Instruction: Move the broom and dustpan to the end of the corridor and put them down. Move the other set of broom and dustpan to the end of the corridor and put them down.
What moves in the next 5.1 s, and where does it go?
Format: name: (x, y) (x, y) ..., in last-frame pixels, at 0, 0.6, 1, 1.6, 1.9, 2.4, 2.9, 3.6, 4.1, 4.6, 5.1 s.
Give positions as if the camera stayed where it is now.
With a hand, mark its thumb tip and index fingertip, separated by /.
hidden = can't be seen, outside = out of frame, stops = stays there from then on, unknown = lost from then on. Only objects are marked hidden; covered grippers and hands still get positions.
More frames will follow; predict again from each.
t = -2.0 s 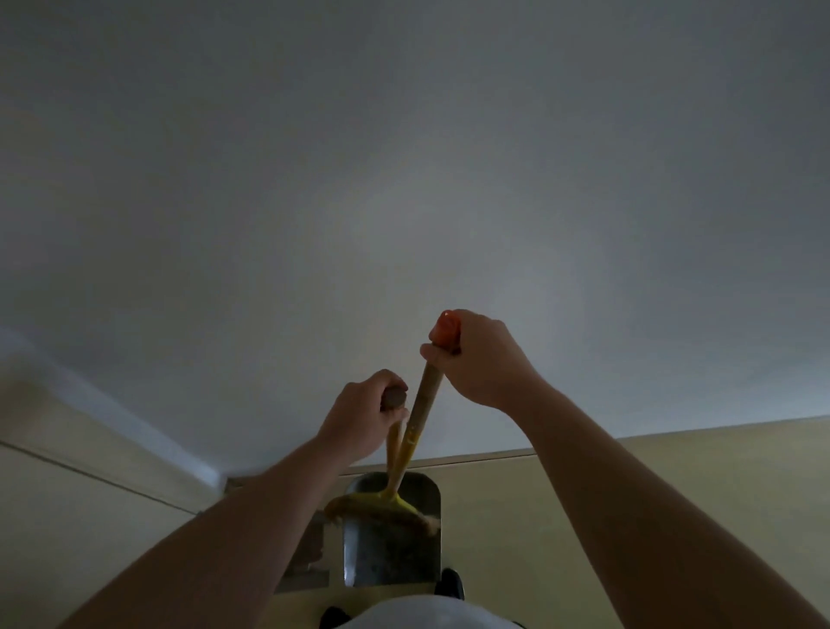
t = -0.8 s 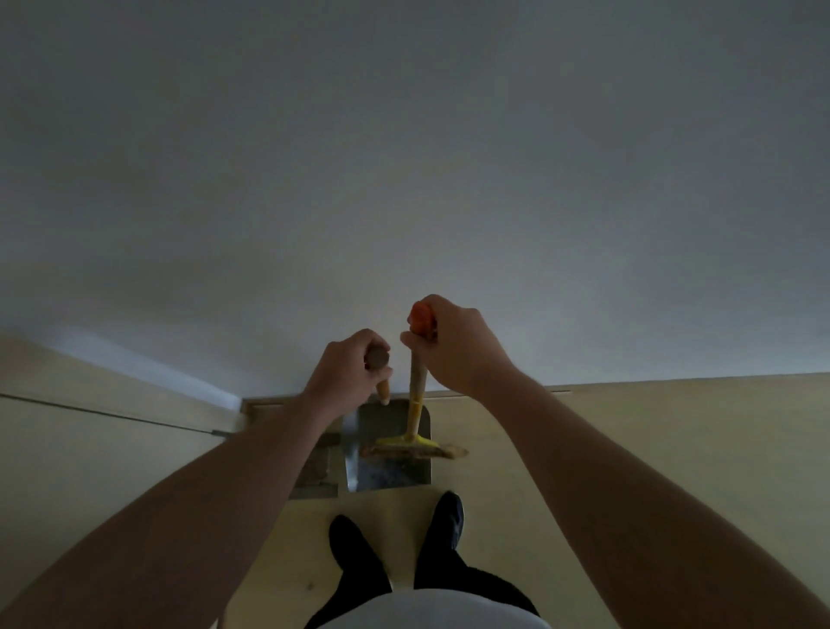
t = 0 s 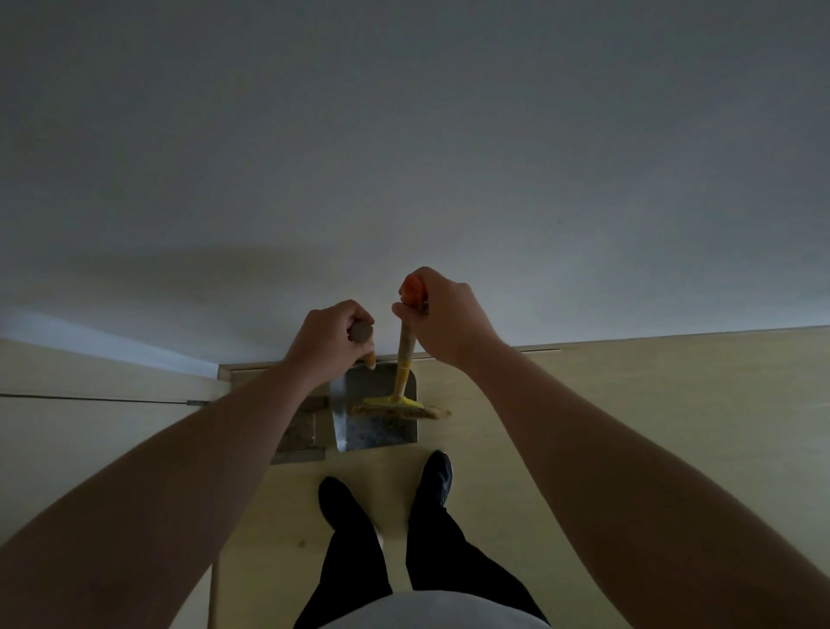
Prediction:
yellow broom with red-tipped handle: (403, 366) (361, 387) (334, 382) (345, 370) (358, 409) (358, 409) (358, 409) hidden hidden hidden hidden
metal dustpan with wooden handle: (375, 405) (364, 420) (358, 423) (353, 427) (359, 435) (359, 435) hidden hidden hidden hidden hidden
left hand: (373, 347)/(369, 324) (372, 401)/(364, 368) (369, 388)/(355, 372) (367, 383)/(356, 369) (354, 344)/(341, 334) (507, 161)/(499, 144) unknown
right hand: (394, 304)/(405, 293) (366, 311)/(374, 299) (347, 299)/(354, 286) (355, 288)/(379, 300) (388, 297)/(395, 300) outside unknown

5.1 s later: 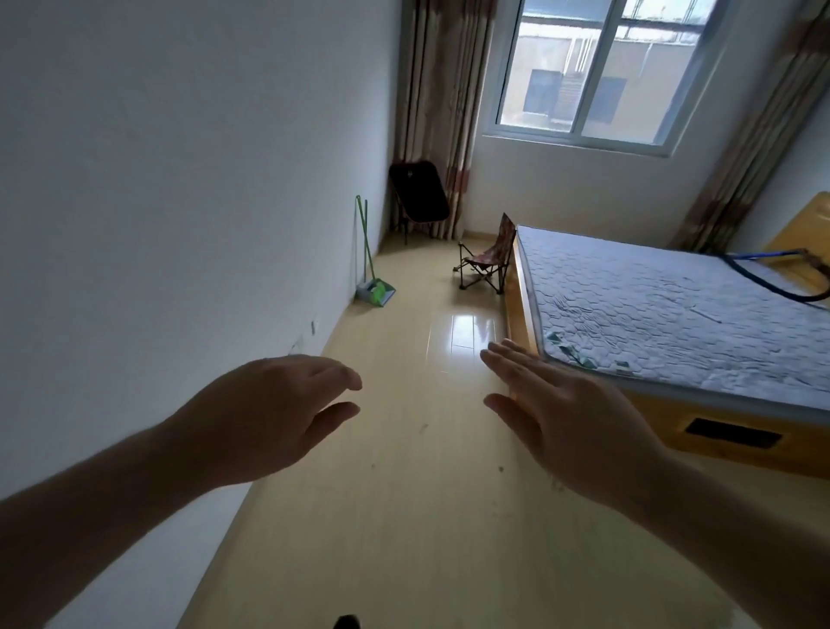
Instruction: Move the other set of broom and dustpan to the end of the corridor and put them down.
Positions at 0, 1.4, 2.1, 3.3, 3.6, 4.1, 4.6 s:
left hand: (361, 410)/(358, 395) (439, 163)/(438, 164) (410, 157)/(410, 158) (363, 175)/(365, 176) (364, 177)/(364, 179) (366, 185)/(366, 187) (357, 195)/(357, 198)
right hand: (492, 394)/(486, 350) (475, 155)/(475, 155) (435, 150)/(434, 149) (371, 171)/(364, 172) (371, 184)/(367, 187) (369, 199)/(368, 197) (367, 202)/(369, 204)

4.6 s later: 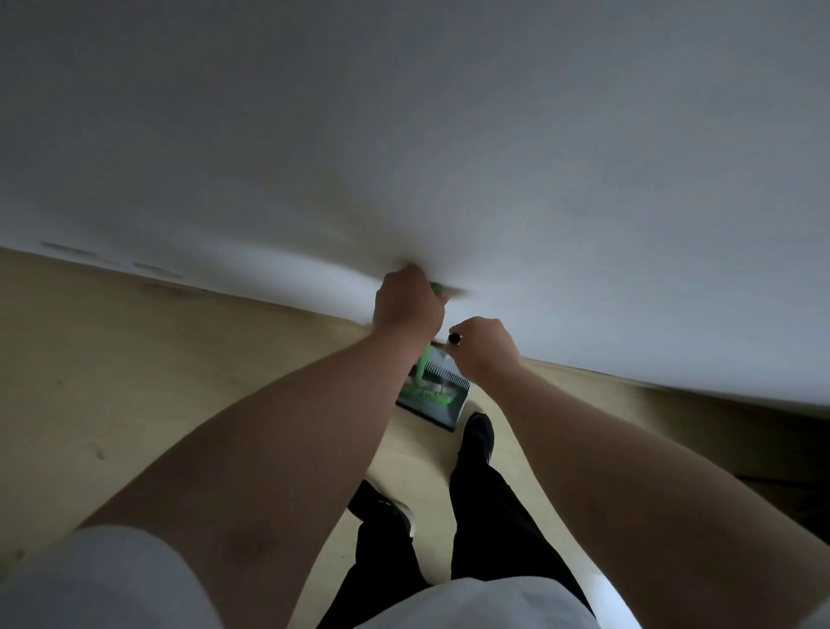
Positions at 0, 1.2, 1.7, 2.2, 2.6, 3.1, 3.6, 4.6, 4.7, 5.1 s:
green broom: (423, 361) (169, 424) outside outside outside outside outside outside outside outside
gray dustpan with metal handle: (436, 388) outside outside outside outside outside outside outside outside outside
left hand: (441, 289)/(423, 294) outside outside unknown
right hand: (454, 342)/(451, 349) outside outside outside outside outside outside outside outside outside

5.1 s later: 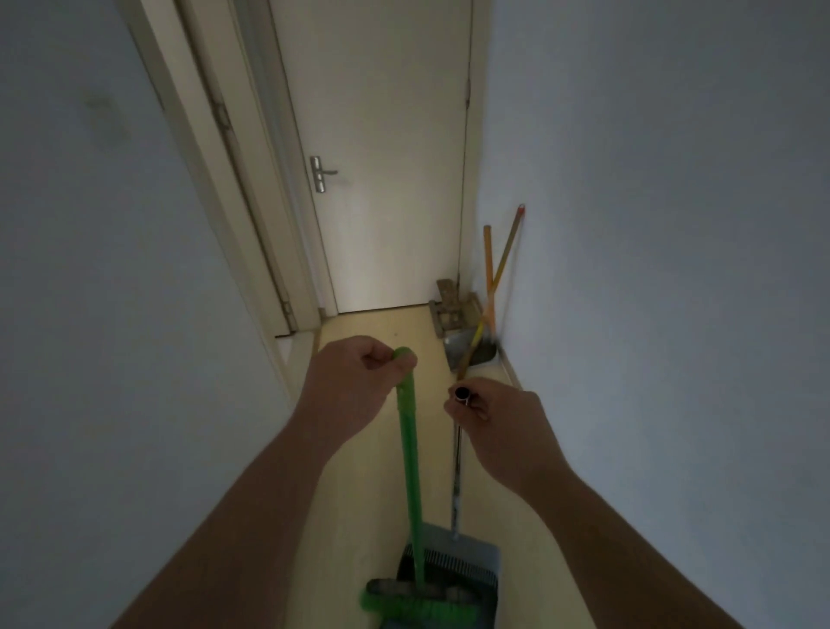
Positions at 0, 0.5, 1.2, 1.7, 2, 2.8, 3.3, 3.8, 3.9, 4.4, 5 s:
green broom: (412, 486) (437, 296) (493, 240) (488, 220) (494, 217) (510, 235) (511, 236) (509, 245) (509, 248) stops
gray dustpan with metal handle: (446, 577) (455, 424) (493, 362) (487, 339) (487, 332) (503, 345) (496, 342) (496, 350) stops
left hand: (418, 353)/(401, 365) (457, 246)/(449, 247) (508, 209)/(502, 214) (511, 223)/(504, 224) (519, 226)/(511, 227) (522, 243)/(515, 240) (526, 243)/(520, 242) (522, 251)/(516, 250) (521, 254)/(514, 252) (528, 255)/(519, 256) (528, 255)/(522, 257)
right hand: (449, 401)/(449, 392) (480, 279)/(483, 280) (509, 233)/(515, 237) (508, 243)/(512, 246) (514, 248)/(517, 250) (522, 262)/(526, 264) (524, 259)/(526, 261) (523, 270)/(524, 272) (522, 272)/(524, 276) (535, 274)/(540, 276) (535, 273)/(537, 276)

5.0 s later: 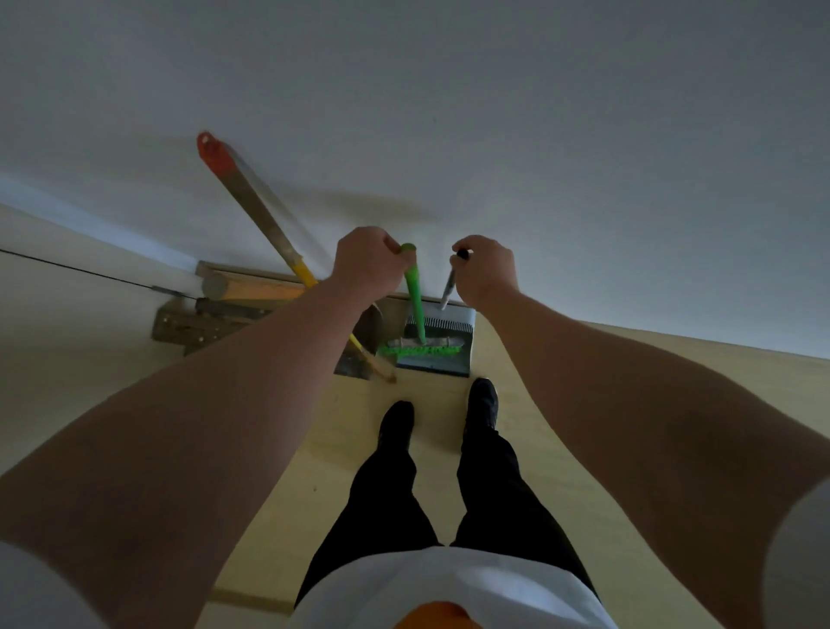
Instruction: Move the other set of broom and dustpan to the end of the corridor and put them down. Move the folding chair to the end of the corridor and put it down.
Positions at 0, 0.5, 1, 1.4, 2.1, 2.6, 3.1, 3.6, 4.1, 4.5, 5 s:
green broom: (416, 306) (412, 298) (417, 354) (528, 469) hidden hidden hidden hidden hidden hidden hidden
left hand: (414, 248)/(400, 260) (417, 238)/(412, 236) (482, 250)/(454, 243) outside unknown
right hand: (461, 258)/(455, 252) (468, 271)/(477, 250) (578, 237)/(584, 219) outside unknown

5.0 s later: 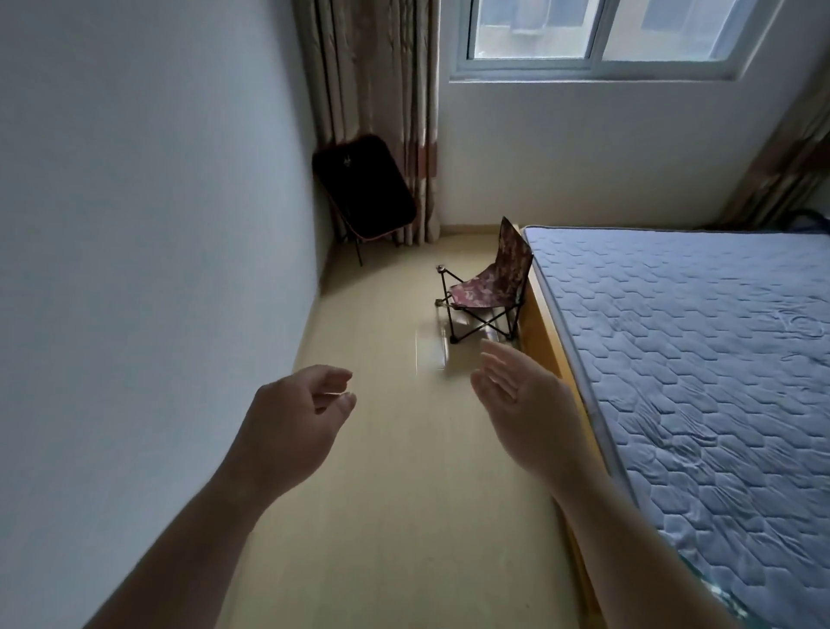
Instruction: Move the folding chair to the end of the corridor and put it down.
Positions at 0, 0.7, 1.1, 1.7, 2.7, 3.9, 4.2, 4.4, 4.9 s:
left hand: (353, 396)/(354, 373) (353, 180)/(341, 155) (374, 141)/(368, 122) (396, 97)/(395, 85) (494, 91)/(502, 90) (527, 147)/(527, 153) (527, 163)/(525, 170) (527, 177)/(525, 182) (526, 201)/(523, 205)
right hand: (472, 374)/(483, 335) (411, 177)/(419, 161) (425, 141)/(433, 132) (427, 101)/(435, 95) (510, 97)/(523, 97) (512, 158)/(508, 169) (511, 184)/(504, 195) (509, 200)/(507, 208) (501, 226)/(505, 231)

